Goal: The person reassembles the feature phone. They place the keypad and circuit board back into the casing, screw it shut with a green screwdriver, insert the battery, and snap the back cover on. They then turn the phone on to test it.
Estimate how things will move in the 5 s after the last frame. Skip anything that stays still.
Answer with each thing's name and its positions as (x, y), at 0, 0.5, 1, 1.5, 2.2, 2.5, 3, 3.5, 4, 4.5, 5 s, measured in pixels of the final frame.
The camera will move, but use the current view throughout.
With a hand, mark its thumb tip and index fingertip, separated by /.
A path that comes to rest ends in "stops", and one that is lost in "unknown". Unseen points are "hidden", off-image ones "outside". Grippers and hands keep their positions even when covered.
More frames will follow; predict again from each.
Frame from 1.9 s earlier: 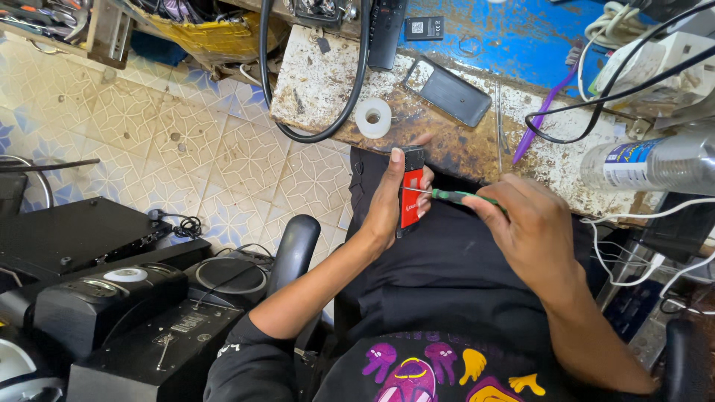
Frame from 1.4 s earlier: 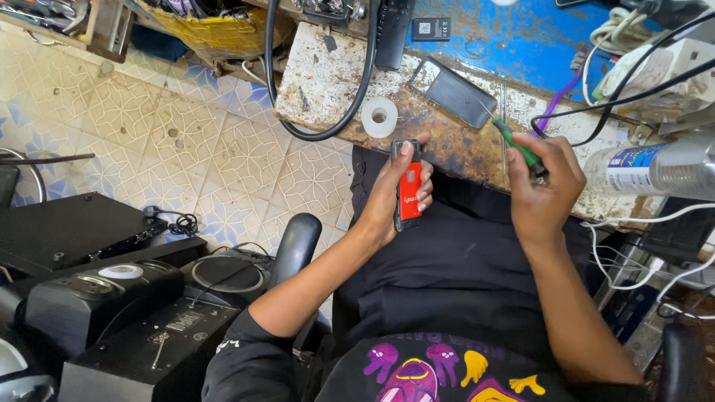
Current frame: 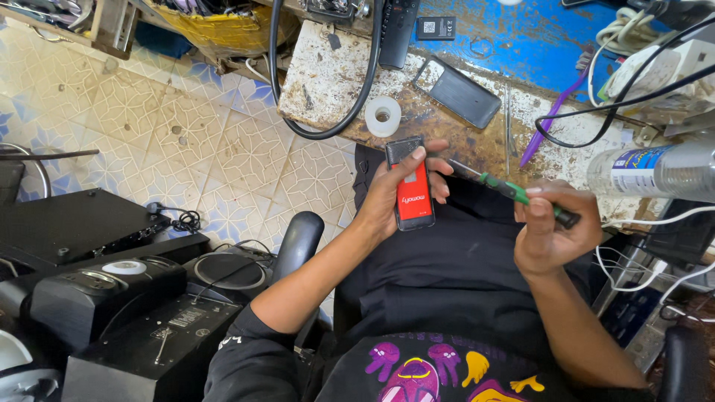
green screwdriver: (512, 191) (499, 190) (499, 191) (498, 192) (497, 193) (499, 188) (502, 207) (510, 202) (505, 198) (503, 196) (500, 189)
left hand: (422, 158)/(448, 150) (434, 165)/(435, 166) (435, 166)/(434, 172) (435, 166)/(437, 171) (435, 167)/(436, 170) (436, 167)/(436, 169) (387, 145)/(454, 155) (405, 155)/(461, 157) (448, 180)/(463, 160) (452, 181)/(463, 161) (446, 179)/(459, 161)
right hand: (541, 208)/(540, 204) (523, 202)/(521, 200) (522, 203)/(520, 201) (518, 204)/(518, 200) (517, 205)/(519, 201) (520, 197)/(520, 197) (521, 216)/(522, 212) (532, 226)/(536, 217) (525, 219)/(530, 213) (521, 213)/(526, 207) (508, 203)/(520, 197)

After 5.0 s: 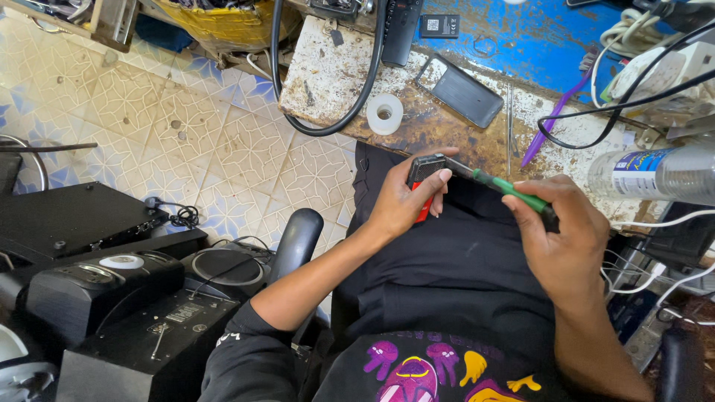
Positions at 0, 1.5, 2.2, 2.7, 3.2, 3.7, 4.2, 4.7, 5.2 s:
black feature phone with red battery: (425, 188) (429, 193) (434, 199) (433, 200) (436, 202) (432, 197) stops
green screwdriver: (503, 188) (511, 181) (513, 187) (513, 185) (517, 185) (531, 142) (523, 139) (489, 188) (477, 191)
left hand: (448, 177)/(461, 159) (453, 183)/(464, 169) (458, 188)/(469, 177) (458, 188)/(469, 177) (463, 190)/(472, 179) (447, 175)/(459, 163) (448, 175)/(458, 164) (444, 172)/(458, 157) (442, 176)/(457, 157)
right hand: (511, 202)/(523, 196) (524, 194)/(540, 186) (514, 207)/(525, 187) (520, 201)/(532, 188) (517, 194)/(544, 197) (540, 159)/(539, 144) (531, 157)/(528, 139) (493, 203)/(493, 194) (490, 206)/(483, 199)

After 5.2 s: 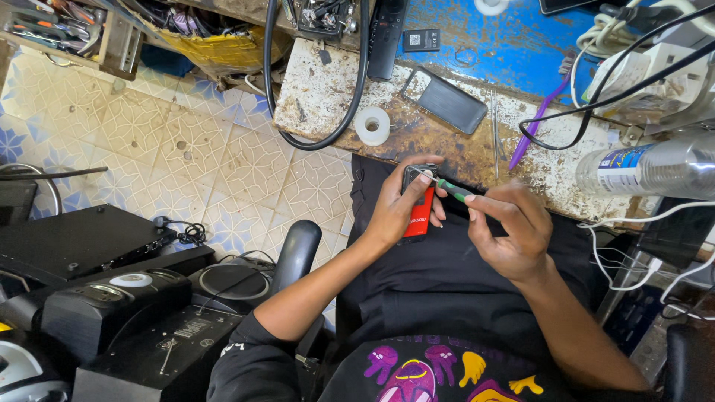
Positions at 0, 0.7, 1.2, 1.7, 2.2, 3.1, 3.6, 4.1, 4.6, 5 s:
green screwdriver: (460, 195) (467, 198) (467, 196) (476, 191) (476, 196) (476, 191) (474, 191) (474, 191) (476, 192) (460, 192)
left hand: (428, 183)/(443, 164) (430, 182)/(442, 163) (428, 182)/(439, 163) (431, 186)/(440, 170) (432, 188)/(442, 175) (434, 189)/(443, 178) (432, 187)/(440, 177) (430, 188)/(439, 175) (436, 191)/(445, 181) (424, 178)/(438, 162)
right hand: (473, 209)/(466, 203) (478, 208)/(472, 199) (472, 215)/(478, 195) (488, 202)/(495, 196) (482, 208)/(496, 202) (484, 204)/(493, 193) (482, 202)/(500, 201) (482, 209)/(492, 194) (481, 207)/(491, 197) (464, 205)/(465, 198)

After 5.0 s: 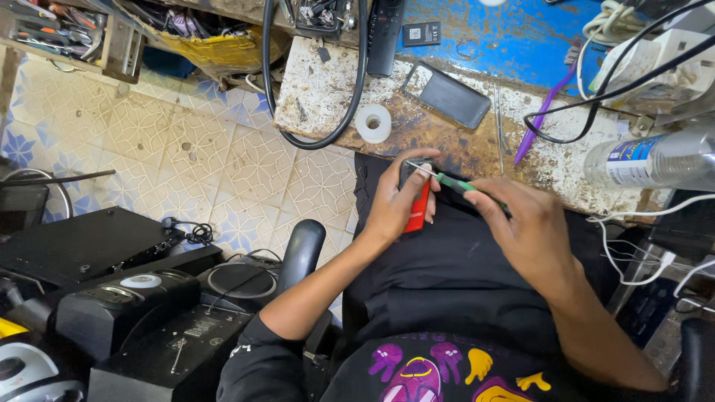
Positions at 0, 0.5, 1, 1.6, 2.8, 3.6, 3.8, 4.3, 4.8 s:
black feature phone with red battery: (414, 194) (398, 186) (390, 183) (381, 180) (390, 164) (393, 165) (389, 164) (407, 182) (412, 185)
green screwdriver: (464, 188) (442, 201) (415, 245) (453, 258) (415, 249) (416, 244) (432, 236) (487, 204) (475, 187)
left hand: (427, 174)/(440, 157) (371, 153)/(403, 140) (363, 164)/(412, 149) (352, 159)/(414, 148) (369, 156)/(390, 149) (368, 158)/(398, 151) (367, 162)/(392, 141) (399, 177)/(415, 165) (407, 185)/(421, 167)
right hand: (469, 200)/(470, 193) (429, 217)/(429, 215) (418, 228)/(411, 217) (439, 227)/(427, 208) (414, 244)/(417, 241) (413, 242)/(418, 238) (419, 231)/(415, 228) (450, 181)/(448, 175) (434, 180)/(437, 174)

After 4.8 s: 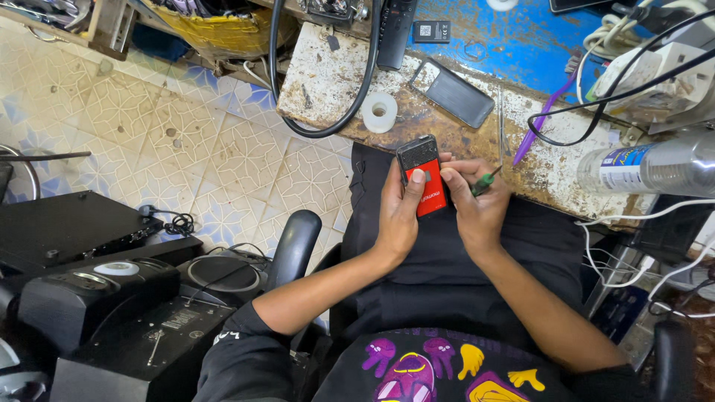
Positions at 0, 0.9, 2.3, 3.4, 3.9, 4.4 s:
green screwdriver: (483, 184) (494, 162) (497, 157) (487, 165) (494, 193) (494, 193)
right hand: (443, 174)/(445, 170) (443, 170)/(442, 162) (455, 178)/(453, 172) (507, 186)/(506, 162) (511, 208)/(514, 205) (509, 206)/(514, 203)

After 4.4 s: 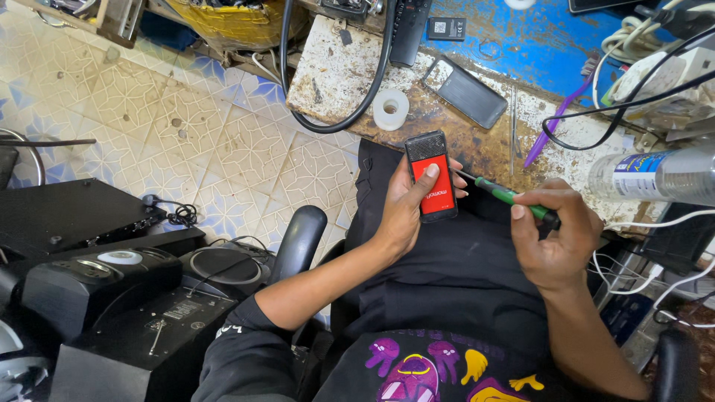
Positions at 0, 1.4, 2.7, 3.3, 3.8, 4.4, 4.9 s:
black feature phone with red battery: (430, 176) (433, 178) (431, 174) (432, 174) (428, 170) (429, 173) (432, 192)
green screwdriver: (505, 195) (503, 195) (502, 186) (503, 185) (501, 182) (517, 167) (522, 77)
left hand: (437, 172)/(444, 163) (443, 177)/(445, 169) (442, 173)/(445, 166) (442, 171)/(445, 167) (439, 166)/(442, 164) (421, 154)/(449, 146) (438, 170)/(446, 166)
right hand: (521, 210)/(525, 207) (504, 209)/(525, 209) (509, 201)/(521, 192) (506, 197)/(524, 196) (501, 200)/(519, 187) (514, 182)/(519, 174) (509, 121)/(516, 102)

